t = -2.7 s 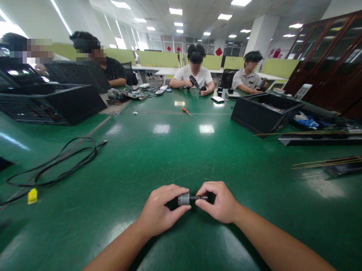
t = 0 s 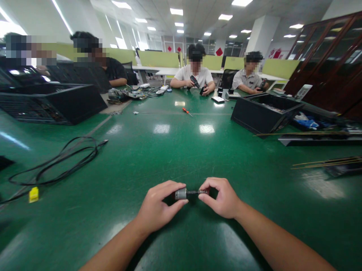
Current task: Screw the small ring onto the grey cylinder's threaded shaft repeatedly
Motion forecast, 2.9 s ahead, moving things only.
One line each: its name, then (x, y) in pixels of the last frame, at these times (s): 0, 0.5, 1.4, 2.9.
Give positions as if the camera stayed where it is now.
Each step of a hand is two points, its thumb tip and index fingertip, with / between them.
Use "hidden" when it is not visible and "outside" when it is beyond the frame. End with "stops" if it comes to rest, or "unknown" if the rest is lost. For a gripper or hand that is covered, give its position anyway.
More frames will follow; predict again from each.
grey cylinder with threaded shaft: (182, 194) (182, 194) (181, 193) (176, 186)
left hand: (185, 200)/(187, 188) (185, 200)/(186, 188) (183, 198)/(186, 187) (181, 191)/(180, 181)

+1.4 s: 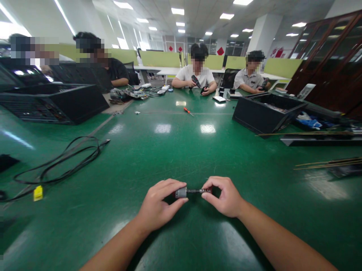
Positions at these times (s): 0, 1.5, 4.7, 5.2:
grey cylinder with threaded shaft: (182, 193) (178, 185) hidden hidden
grey cylinder with threaded shaft: hidden hidden (147, 207) (190, 200)
left hand: (185, 198)/(187, 186) (182, 190)/(182, 181) (152, 212)/(150, 196) (192, 206)/(198, 194)
right hand: (203, 195)/(204, 195) (205, 191)/(205, 191) (198, 205)/(193, 183) (206, 180)/(198, 179)

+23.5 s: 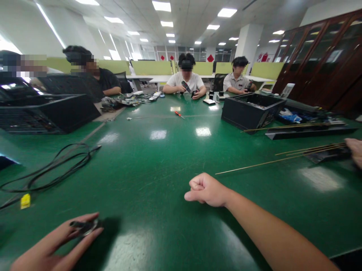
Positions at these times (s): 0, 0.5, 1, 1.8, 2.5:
right hand: (185, 200)/(202, 194) (189, 185)/(187, 191) (187, 215)/(185, 199) (190, 202)/(184, 192) (188, 201)/(184, 197)

